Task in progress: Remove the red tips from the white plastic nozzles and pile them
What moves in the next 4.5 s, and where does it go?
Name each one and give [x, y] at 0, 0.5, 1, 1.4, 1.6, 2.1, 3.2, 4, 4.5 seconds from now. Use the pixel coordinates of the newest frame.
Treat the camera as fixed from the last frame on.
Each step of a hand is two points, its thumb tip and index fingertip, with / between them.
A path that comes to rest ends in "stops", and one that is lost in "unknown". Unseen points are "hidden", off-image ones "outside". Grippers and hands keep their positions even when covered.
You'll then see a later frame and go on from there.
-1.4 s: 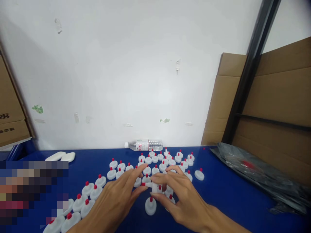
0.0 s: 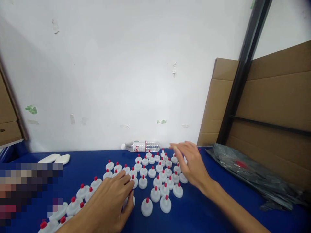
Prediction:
bunch of red-tipped white nozzles: [147, 173] [147, 173] [147, 173] [147, 173] [146, 175] [140, 182] [142, 181] [142, 185] [145, 176]
left hand: [131, 191]/[129, 201] [135, 187]/[133, 193] [136, 187]/[133, 198] [126, 168]/[127, 174] [94, 173]/[102, 159] [99, 165]/[107, 159] [107, 152]/[113, 153] [110, 159]/[114, 157] [106, 156]/[111, 157]
right hand: [176, 151]/[170, 150] [170, 152]/[168, 157] [168, 152]/[168, 158] [186, 144]/[178, 149] [179, 150]/[172, 152] [170, 151]/[164, 152] [178, 147]/[168, 149] [168, 159]/[149, 171] [108, 179]/outside

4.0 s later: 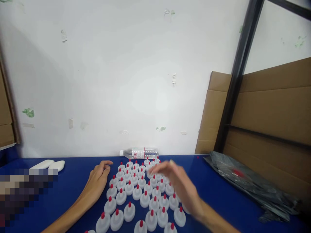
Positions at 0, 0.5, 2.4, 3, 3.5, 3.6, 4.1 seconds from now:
bunch of red-tipped white nozzles: [144, 194] [145, 185] [147, 180] stops
left hand: [108, 166]/[112, 164] [105, 163]/[109, 164] [93, 155]/[89, 168] [93, 163]/[100, 149] [95, 165]/[99, 155] [96, 165]/[100, 157] [100, 164]/[89, 171]
right hand: [170, 167]/[151, 179] [109, 187]/outside outside [175, 139]/[177, 138] [174, 153]/[175, 149] [172, 154]/[174, 150] [174, 153]/[173, 152]

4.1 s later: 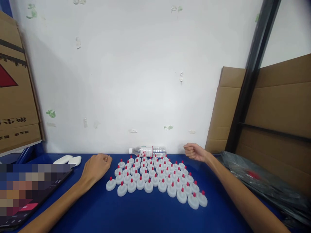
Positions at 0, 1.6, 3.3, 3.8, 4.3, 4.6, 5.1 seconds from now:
white plastic nozzle: hidden hidden [153, 212] [155, 220] [154, 221] [155, 213] [153, 207]
left hand: [112, 160]/[102, 166] [110, 156]/[93, 167] [146, 209]/[145, 218] unknown
right hand: [182, 152]/[181, 151] [184, 155]/[179, 158] [148, 225]/[144, 192] [147, 232]/[148, 227] [146, 231]/[143, 221] [153, 232]/[150, 211] [157, 211]/[151, 192]

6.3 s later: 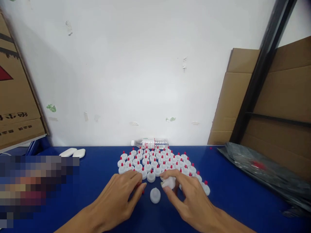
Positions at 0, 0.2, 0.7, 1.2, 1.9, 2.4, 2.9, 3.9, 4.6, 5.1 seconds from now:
white plastic nozzle: [169, 183] [167, 186] [173, 195] [170, 194] stops
white plastic nozzle: hidden hidden hidden [135, 176] [152, 182] [161, 203] [173, 180] [177, 205] [180, 202] [180, 202]
white plastic nozzle: hidden hidden hidden hidden hidden [154, 176] [154, 176] [154, 176] [154, 177] [162, 181]
small red tip: [137, 187] [135, 187] [134, 190] [132, 193] hidden hidden hidden hidden hidden hidden
small red tip: hidden hidden hidden hidden [144, 187] [149, 201] [146, 192] hidden hidden hidden
small red tip: hidden hidden hidden hidden hidden [154, 170] [154, 170] [154, 170] [153, 178] [153, 185]
left hand: [144, 184]/[138, 196] [140, 184]/[136, 193] [142, 188]/[133, 200] [134, 170]/[134, 171] [148, 187]/[149, 185] [153, 202]/[149, 209] [148, 187]/[142, 197] [143, 183]/[150, 168] [144, 181]/[155, 170] [151, 187]/[155, 187]
right hand: [165, 188]/[161, 182] [163, 188]/[164, 188] [166, 187]/[169, 193] [166, 181]/[170, 193] [161, 197]/[158, 181] [154, 215]/[154, 200] [167, 185]/[163, 182] [169, 183]/[174, 192] [169, 180]/[174, 195] [162, 198]/[160, 170]

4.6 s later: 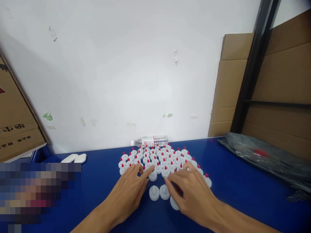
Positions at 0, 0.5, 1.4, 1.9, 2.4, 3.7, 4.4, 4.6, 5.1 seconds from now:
white plastic nozzle: [153, 175] [158, 180] [169, 174] hidden hidden [186, 202] hidden hidden hidden
white plastic nozzle: hidden hidden [144, 172] [144, 172] [144, 172] [143, 176] [165, 200] [164, 197] [162, 198]
small red tip: [151, 177] [150, 184] hidden hidden hidden hidden hidden hidden hidden
left hand: [145, 180]/[155, 168] [150, 186]/[153, 185] [140, 175]/[138, 187] [143, 181]/[142, 187] [143, 182]/[142, 187] [140, 172]/[143, 170] [153, 201]/[161, 196] [151, 197]/[159, 192] [145, 200]/[153, 208]
right hand: [169, 177]/[175, 192] [161, 196]/[157, 169] [169, 179]/[167, 182] unknown

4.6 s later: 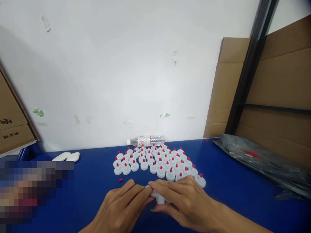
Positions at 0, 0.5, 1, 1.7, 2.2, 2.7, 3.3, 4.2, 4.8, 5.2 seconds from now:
white plastic nozzle: [159, 197] [157, 198] [174, 162] [173, 202] [159, 206] [160, 205] [160, 205] [160, 205] hidden hidden
white plastic nozzle: hidden hidden [170, 175] [170, 175] [170, 175] [170, 175] [170, 176] [170, 173] [159, 203] [158, 206]
left hand: [146, 197]/[153, 192] [139, 201]/[147, 208] [135, 182]/[132, 199] [135, 177]/[137, 182] [135, 180]/[138, 185] [137, 179]/[138, 185] [137, 177]/[140, 183] [138, 185]/[143, 179] [145, 205]/[146, 217] [142, 202]/[146, 213]
right hand: [156, 210]/[150, 187] [157, 208]/[148, 186] [176, 169]/[166, 161] [164, 194]/[168, 197] [158, 203]/[155, 202] [172, 166]/[171, 168] [169, 172]/[169, 172] [168, 176]/[160, 172] [158, 204]/[143, 220] [152, 214]/[150, 195]

